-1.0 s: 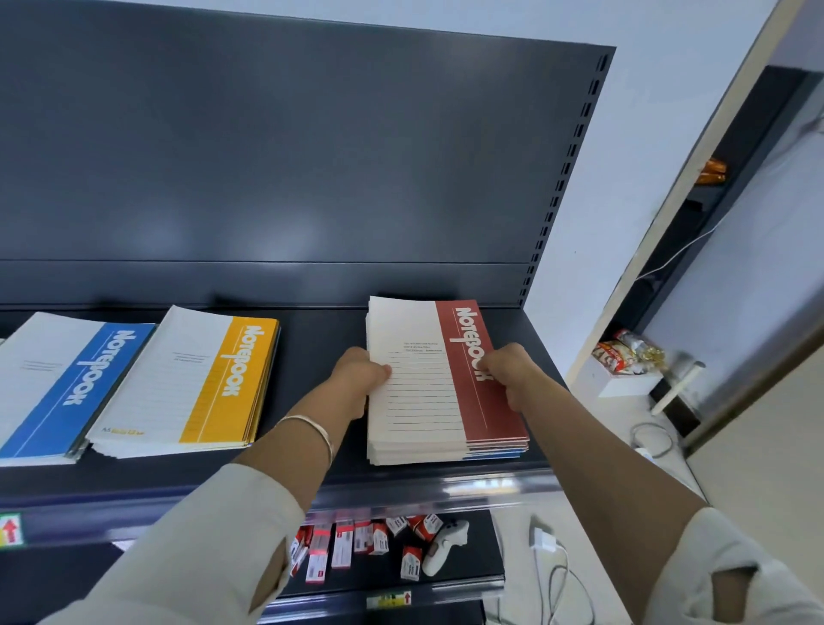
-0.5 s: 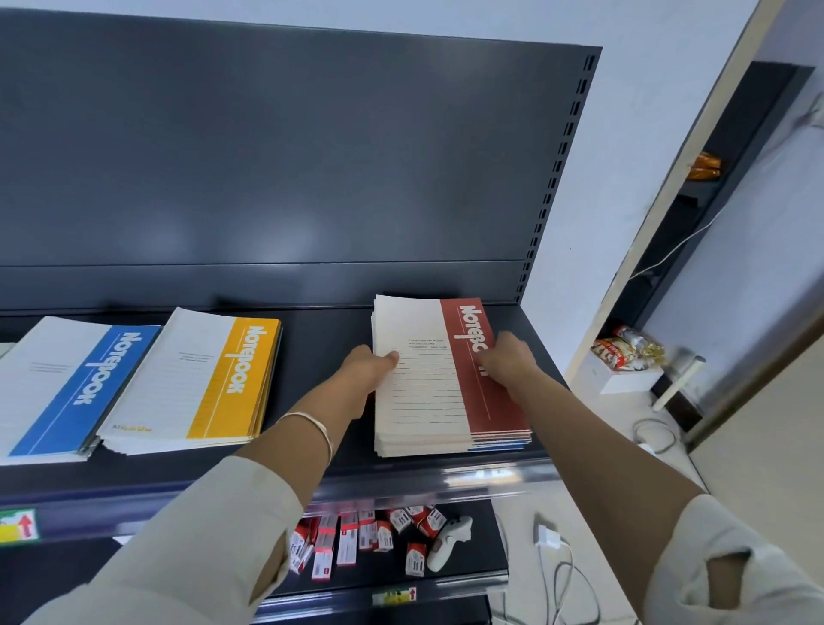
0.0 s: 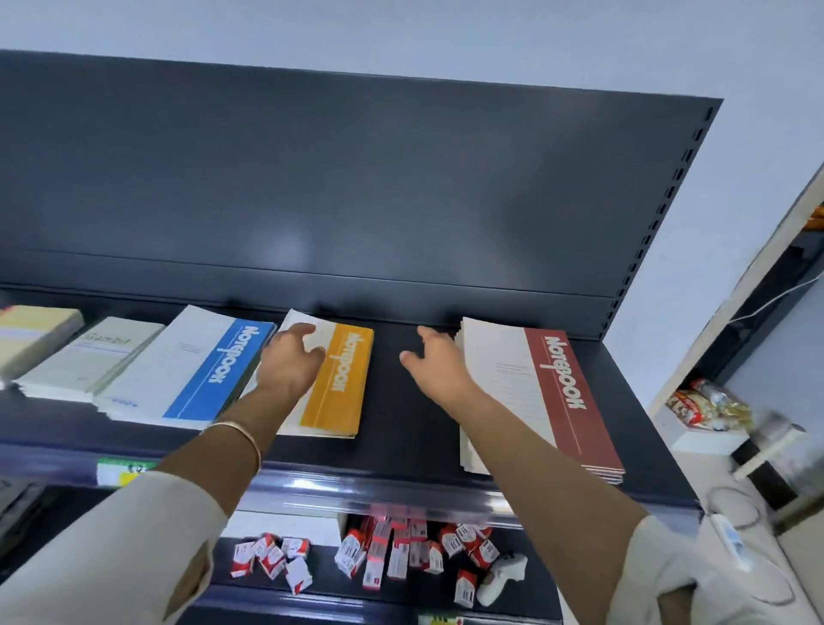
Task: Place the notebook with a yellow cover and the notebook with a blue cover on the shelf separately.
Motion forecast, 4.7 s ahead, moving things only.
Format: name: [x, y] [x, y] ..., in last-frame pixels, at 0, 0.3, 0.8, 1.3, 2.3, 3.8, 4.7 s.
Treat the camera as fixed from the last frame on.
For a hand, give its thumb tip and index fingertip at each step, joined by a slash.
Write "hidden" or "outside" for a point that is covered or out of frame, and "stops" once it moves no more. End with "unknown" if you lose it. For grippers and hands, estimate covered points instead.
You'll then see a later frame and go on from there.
stack of yellow-and-white notebooks: [319, 375] [319, 375] [304, 370] [343, 376] [350, 382] [372, 378] [372, 378]
stack of blue-and-white notebooks: [191, 366] [191, 366] [191, 366] [191, 366] [191, 366] [233, 372] [237, 373]
left hand: [320, 345]/[311, 324] [274, 361]/[260, 348] [273, 363]/[269, 373] [306, 374]/[311, 380] [311, 359]/[296, 360] [183, 362]/[194, 364] [185, 351]/[203, 352]
right hand: [404, 349]/[421, 324] [362, 369]/[387, 357] [342, 365]/[345, 363] [377, 376]/[377, 378] [378, 355]/[408, 344] [249, 373]/[266, 365] [244, 356]/[256, 357]

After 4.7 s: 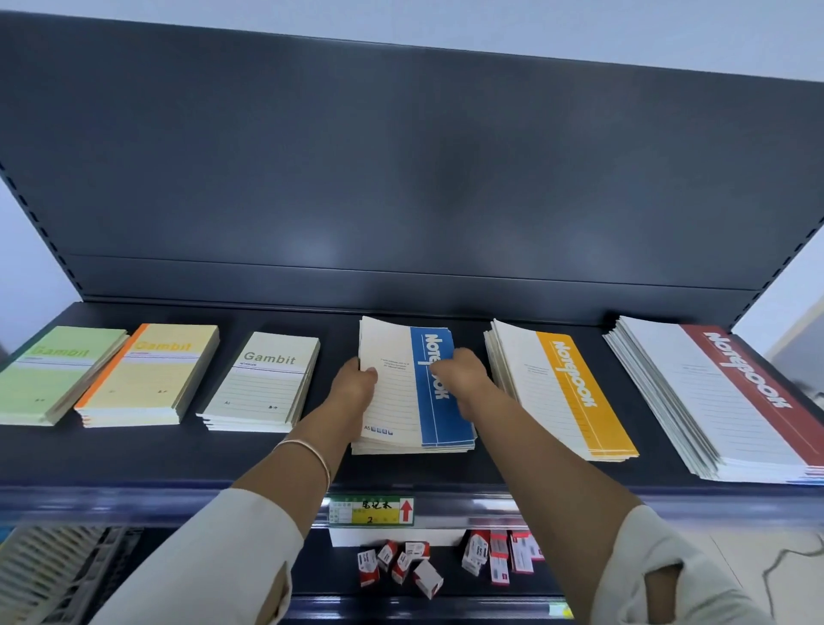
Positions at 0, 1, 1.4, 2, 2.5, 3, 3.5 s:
stack of blue-and-white notebooks: [411, 385] [425, 371] stops
stack of yellow Gambit notebooks with orange spines: [151, 370] [151, 370] [151, 370] [151, 370] [169, 366] [170, 371] [169, 373]
left hand: [372, 367]/[378, 365] [239, 390]/[235, 378] [238, 398]/[229, 370] [229, 378]/[215, 352] [130, 383]/[103, 363] [127, 398]/[106, 378] [115, 395]/[99, 372]
right hand: [429, 368]/[433, 368] [283, 379]/[287, 369] [269, 379]/[277, 373] [256, 367]/[285, 349] [187, 344]/[206, 315] [172, 346]/[206, 336] [178, 346]/[209, 328]

